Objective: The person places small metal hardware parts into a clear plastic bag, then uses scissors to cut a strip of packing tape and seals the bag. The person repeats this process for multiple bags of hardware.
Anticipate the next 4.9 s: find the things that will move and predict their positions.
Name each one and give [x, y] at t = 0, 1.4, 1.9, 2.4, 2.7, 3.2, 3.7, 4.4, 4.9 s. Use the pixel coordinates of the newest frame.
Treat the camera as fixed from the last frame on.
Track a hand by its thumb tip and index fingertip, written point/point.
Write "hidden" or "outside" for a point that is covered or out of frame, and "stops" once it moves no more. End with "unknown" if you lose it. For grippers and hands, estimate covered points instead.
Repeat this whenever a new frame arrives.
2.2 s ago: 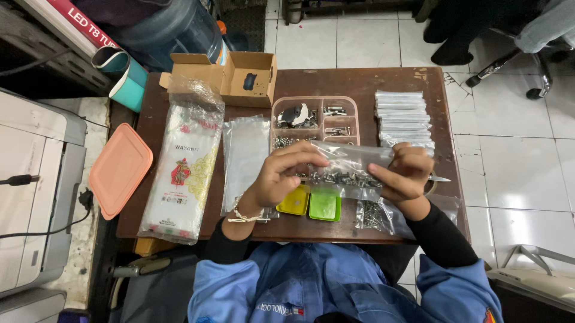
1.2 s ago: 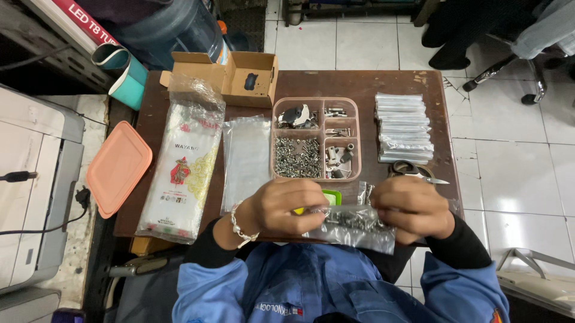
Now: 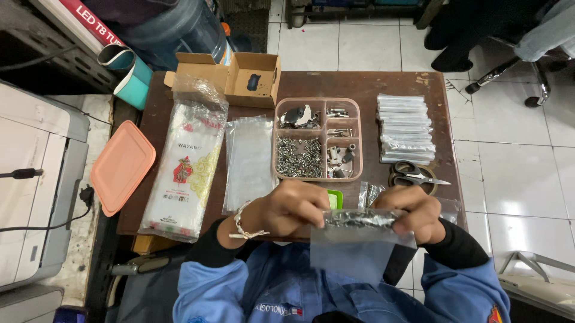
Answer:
clear plastic bag of metal hardware: [358, 231] [337, 163] [336, 179] [333, 165] [332, 157] [333, 173] [334, 168] [329, 162] [329, 163]
left hand: [319, 213]/[321, 229] [315, 160]/[314, 151] [311, 178]/[316, 173] [314, 167]/[320, 150] [314, 161]/[316, 150] [310, 173]/[313, 168] [317, 169]/[319, 163] [310, 161]/[311, 153] [307, 162]/[312, 159]
right hand: [425, 233]/[398, 236] [362, 164]/[361, 154] [360, 171]/[359, 168] [351, 164]/[349, 158] [354, 158]/[352, 146] [354, 171]/[355, 167] [361, 167]/[355, 165] [350, 162]/[347, 154] [352, 162]/[349, 159]

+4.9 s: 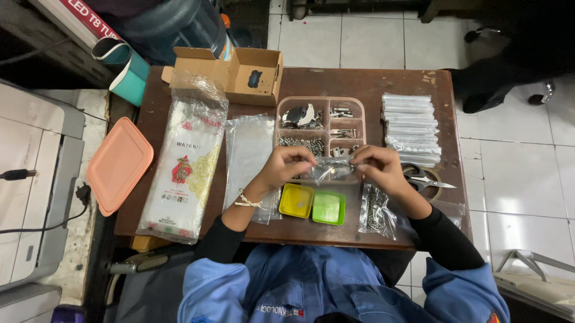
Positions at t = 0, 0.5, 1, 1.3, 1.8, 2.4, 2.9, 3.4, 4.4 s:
left hand: [310, 165]/[315, 162] [307, 165]/[310, 154] [312, 163]/[315, 153] [316, 167]/[320, 156] [313, 164]/[314, 151] [316, 169]/[320, 158] [301, 155]/[313, 159] [320, 172]/[319, 160] [315, 169]/[318, 162]
right hand: [356, 166]/[353, 162] [371, 154]/[364, 142] [339, 170]/[338, 157] [350, 171]/[355, 167] [354, 162]/[354, 141] [353, 159]/[350, 149] [350, 163]/[349, 159] [345, 162]/[341, 153] [347, 160]/[344, 151]

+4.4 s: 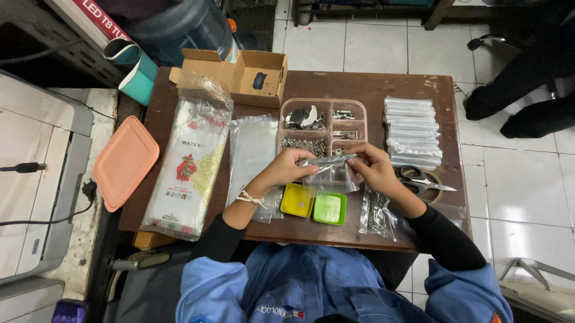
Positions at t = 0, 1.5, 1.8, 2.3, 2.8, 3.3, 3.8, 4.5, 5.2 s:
clear plastic bag of metal hardware: [330, 166] [330, 164] [334, 166] [328, 165] [326, 169] [334, 170] [348, 159] [344, 159] [330, 176]
left hand: [317, 169]/[320, 162] [316, 161]/[324, 152] [318, 163]/[325, 158] [315, 174]/[316, 165] [317, 178]/[324, 156] [304, 184]/[326, 162] [338, 158]/[342, 157] [339, 158]/[338, 141] [307, 180]/[316, 171]
right hand: [349, 160]/[346, 152] [347, 163]/[347, 155] [350, 163]/[350, 160] [344, 167]/[339, 145] [343, 171]/[340, 165] [355, 180]/[345, 167] [375, 159]/[365, 158] [371, 156]/[363, 152] [381, 148]/[371, 143]

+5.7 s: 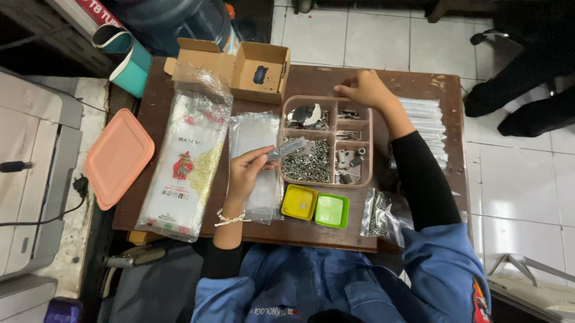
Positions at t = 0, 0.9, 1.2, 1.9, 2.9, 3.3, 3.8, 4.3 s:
clear plastic bag of metal hardware: [287, 149] [294, 153] [302, 154] [313, 154] [315, 158] [316, 160] [322, 164] [320, 166]
left hand: [266, 156]/[272, 147] [272, 156]/[279, 149] [281, 158]/[288, 150] [308, 152]/[316, 147] [312, 155]/[320, 149] [312, 156]/[322, 151] [321, 163]/[316, 154] [321, 167]/[317, 157]
right hand: [335, 91]/[342, 92] [334, 109]/[336, 106] [354, 121]/[353, 111] [331, 158]/[329, 157] [326, 156]/[323, 142] [326, 164]/[324, 155] [340, 168]/[334, 159] [334, 172]/[334, 163]

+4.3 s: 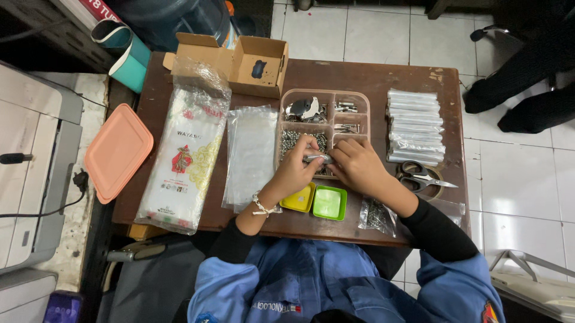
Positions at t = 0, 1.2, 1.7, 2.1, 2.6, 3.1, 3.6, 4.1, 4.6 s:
clear plastic bag of metal hardware: [320, 159] [413, 138] [406, 138] stops
black-handled scissors: [424, 179] [424, 179] [424, 179] [424, 179] [424, 179] [423, 179] [443, 204] [434, 222] [427, 208]
roll of packing tape: [421, 181] [421, 181] [421, 181] [421, 181] [421, 181] [421, 181] [429, 183] [411, 187] [400, 176]
left hand: [320, 159]/[316, 149] [406, 141]/[407, 130] [405, 142]/[399, 134] [405, 154]/[418, 136] [402, 153]/[409, 137] [385, 246]/[394, 231] [383, 248]/[393, 230] [419, 222]/[425, 203] [397, 183]/[395, 175]
right hand: [333, 165]/[333, 155] [445, 141]/[444, 134] [439, 135]/[437, 133] [435, 140]/[434, 135] [457, 145]/[453, 138] [435, 187]/[435, 166] [452, 210]/[446, 193] [411, 212]/[407, 207] [410, 196]/[402, 194]

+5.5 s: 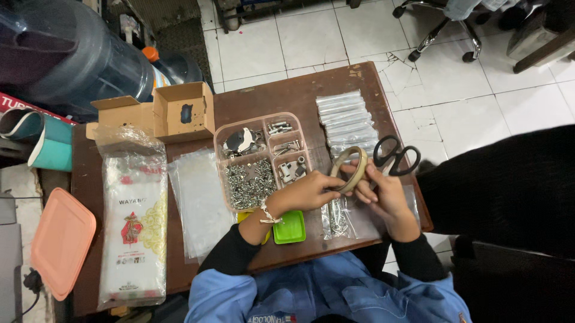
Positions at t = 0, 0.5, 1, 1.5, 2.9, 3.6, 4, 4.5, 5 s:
black-handled scissors: [391, 161] [385, 166] [382, 178] [386, 163] [386, 179] [370, 193] [371, 190] [376, 186] [353, 199]
roll of packing tape: [349, 170] [347, 167] [341, 168] [346, 165] [342, 165] [337, 172] stops
left hand: [340, 197]/[350, 189] [350, 172]/[360, 164] [335, 152]/[344, 152] [341, 188]/[351, 178] [351, 187]/[353, 157] [336, 156]/[341, 156] [336, 158]/[340, 154] [341, 167]/[343, 155] [340, 163]/[340, 168]
right hand: [369, 165]/[352, 160] [362, 171]/[353, 170] [348, 184]/[342, 174] [361, 167]/[357, 156] [363, 175]/[358, 172] [348, 194]/[347, 190] [346, 191]/[349, 188] [348, 187]/[354, 180] [337, 202]/[345, 184]

